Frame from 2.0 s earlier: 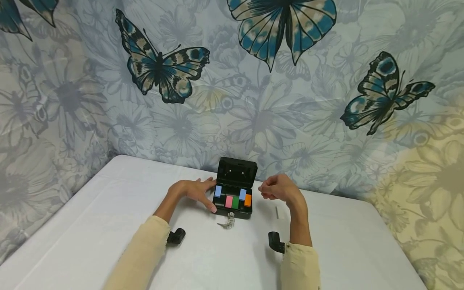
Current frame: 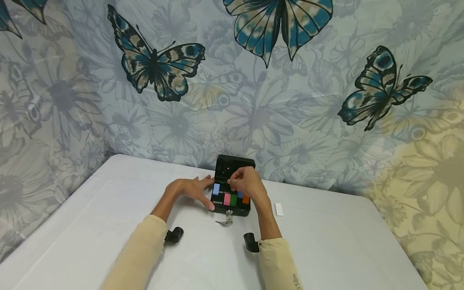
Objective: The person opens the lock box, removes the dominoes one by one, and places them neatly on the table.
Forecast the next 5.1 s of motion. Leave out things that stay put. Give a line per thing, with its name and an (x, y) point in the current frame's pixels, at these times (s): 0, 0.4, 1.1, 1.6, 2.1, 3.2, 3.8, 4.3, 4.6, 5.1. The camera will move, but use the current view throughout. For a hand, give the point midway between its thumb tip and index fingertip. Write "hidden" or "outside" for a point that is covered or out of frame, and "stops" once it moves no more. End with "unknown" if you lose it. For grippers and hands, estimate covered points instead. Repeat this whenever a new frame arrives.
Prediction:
right hand: (235, 183) (229, 185) (225, 186) stops

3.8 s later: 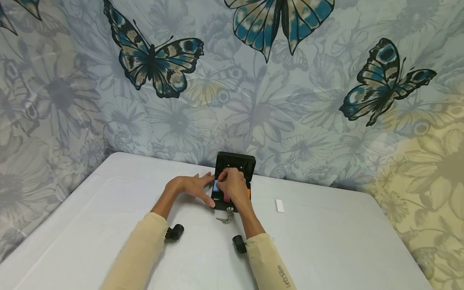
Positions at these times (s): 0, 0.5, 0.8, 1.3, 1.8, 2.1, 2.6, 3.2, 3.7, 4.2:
light blue domino: (216, 186) (215, 186) (215, 186) (215, 186) (215, 187) (214, 187) (215, 187) (218, 182) (220, 179) (223, 177)
right hand: (225, 184) (224, 183) (224, 183) (224, 184) (222, 184) (220, 183) (221, 183) (225, 178) (227, 175) (230, 175)

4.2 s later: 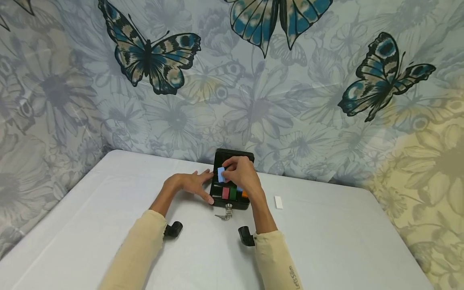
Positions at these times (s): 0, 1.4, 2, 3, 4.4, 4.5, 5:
light blue domino: (221, 175) (229, 172) (230, 172) (235, 171) (243, 169) (244, 169) (247, 169)
right hand: (229, 172) (236, 168) (238, 168) (243, 168) (253, 167) (253, 166) (258, 166)

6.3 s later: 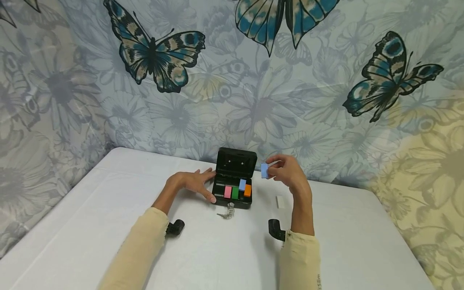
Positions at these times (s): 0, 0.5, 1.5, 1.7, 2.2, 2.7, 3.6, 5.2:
light blue domino: (265, 171) (271, 172) (283, 179) (287, 182) (289, 193) (289, 201) stops
right hand: (274, 168) (281, 170) (292, 177) (296, 180) (299, 190) (299, 200) (297, 201) unknown

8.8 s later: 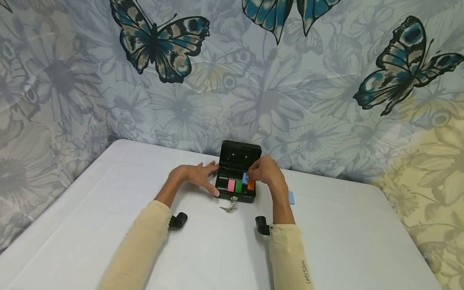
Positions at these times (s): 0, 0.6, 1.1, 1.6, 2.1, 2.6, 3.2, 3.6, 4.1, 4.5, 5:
orange domino: (251, 185) (251, 185) (251, 185) hidden hidden hidden hidden hidden (247, 169) (249, 175) (248, 174)

